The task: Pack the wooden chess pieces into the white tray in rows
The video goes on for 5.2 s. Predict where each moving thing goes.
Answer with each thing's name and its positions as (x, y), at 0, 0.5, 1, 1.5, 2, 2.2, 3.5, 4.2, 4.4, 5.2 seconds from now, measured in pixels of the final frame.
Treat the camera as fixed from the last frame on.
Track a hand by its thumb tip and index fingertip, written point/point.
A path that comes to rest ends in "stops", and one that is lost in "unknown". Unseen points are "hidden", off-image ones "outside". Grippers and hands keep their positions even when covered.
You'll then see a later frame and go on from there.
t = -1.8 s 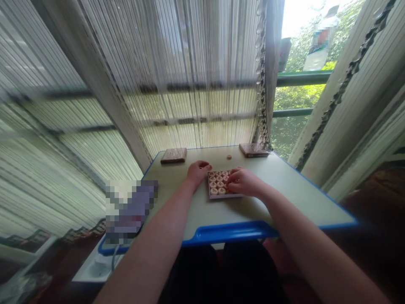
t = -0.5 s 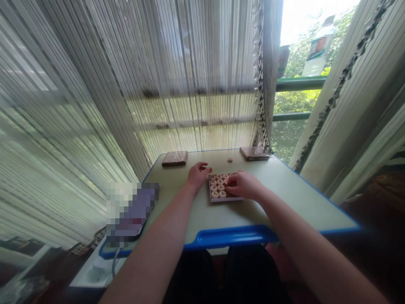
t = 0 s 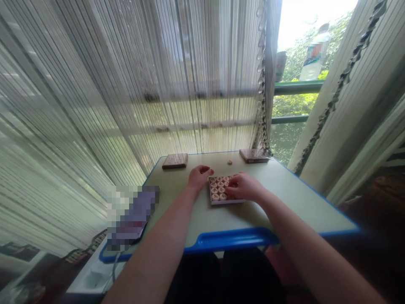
round wooden chess piece: (211, 172) (225, 175) (230, 184) (232, 188) (230, 189) hidden hidden hidden hidden hidden
round wooden chess piece: (230, 162) (230, 162) (230, 162) (230, 162) (230, 162) (230, 162) (235, 162) (230, 167) (231, 181) (233, 192)
left hand: (213, 170)/(210, 168) (228, 177)/(225, 175) (215, 169)/(217, 173) (206, 169)/(207, 174) (206, 171)/(207, 176) (205, 171)/(206, 176) (210, 158)/(212, 161) (215, 163)/(215, 168) (214, 164)/(214, 172) (209, 172)/(210, 176)
right hand: (227, 188)/(230, 191) (228, 181)/(224, 176) (230, 185)/(230, 182) (229, 192)/(230, 189) (229, 191)/(229, 188) (232, 184)/(230, 182) (232, 163)/(231, 162) (229, 168)/(229, 166) (232, 184)/(231, 181) (230, 197)/(228, 192)

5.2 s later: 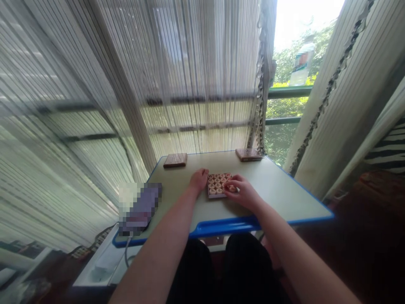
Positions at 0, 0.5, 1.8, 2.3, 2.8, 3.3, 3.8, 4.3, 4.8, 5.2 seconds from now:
left hand: (207, 170)/(208, 174) (208, 169)/(209, 176) (210, 175)/(209, 175) (208, 172)/(209, 173) (209, 179)/(211, 178) (210, 180)/(211, 180) (213, 185)/(213, 184) (210, 179)/(209, 177) (215, 198)/(212, 173) (216, 199)/(212, 172)
right hand: (226, 192)/(224, 187) (227, 193)/(224, 191) (229, 169)/(226, 167) (227, 177)/(229, 166) (229, 177)/(231, 165) (229, 175)/(231, 165) (229, 174)/(230, 167) (230, 182)/(230, 164) (235, 199)/(228, 169) (234, 198)/(227, 169)

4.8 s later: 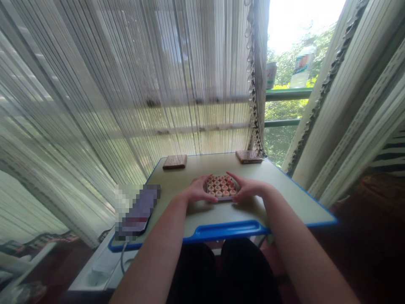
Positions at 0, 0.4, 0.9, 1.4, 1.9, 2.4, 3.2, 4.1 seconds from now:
white tray of wooden chess pieces: (221, 187) (221, 187) (221, 179) (222, 183) (222, 186) (222, 187) (222, 186) (221, 182)
left hand: (214, 201)/(212, 175) (215, 202)/(212, 174) (213, 197)/(210, 166) (215, 199)/(211, 170) (213, 202)/(211, 174) (215, 197)/(211, 174) (213, 202)/(211, 173) (213, 198)/(208, 170)
right hand: (234, 202)/(228, 172) (233, 201)/(227, 171) (232, 194)/(229, 163) (233, 197)/(229, 171) (232, 185)/(228, 176) (233, 187)/(231, 188) (234, 200)/(230, 170) (235, 195)/(229, 167)

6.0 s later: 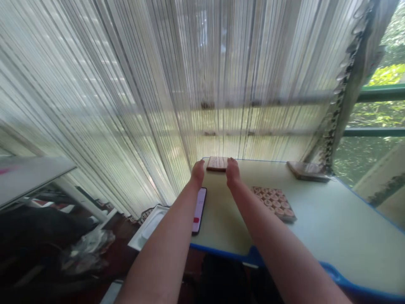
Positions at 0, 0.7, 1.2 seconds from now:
left hand: (201, 161)/(206, 162) (206, 161)/(207, 162) (209, 165)/(208, 164)

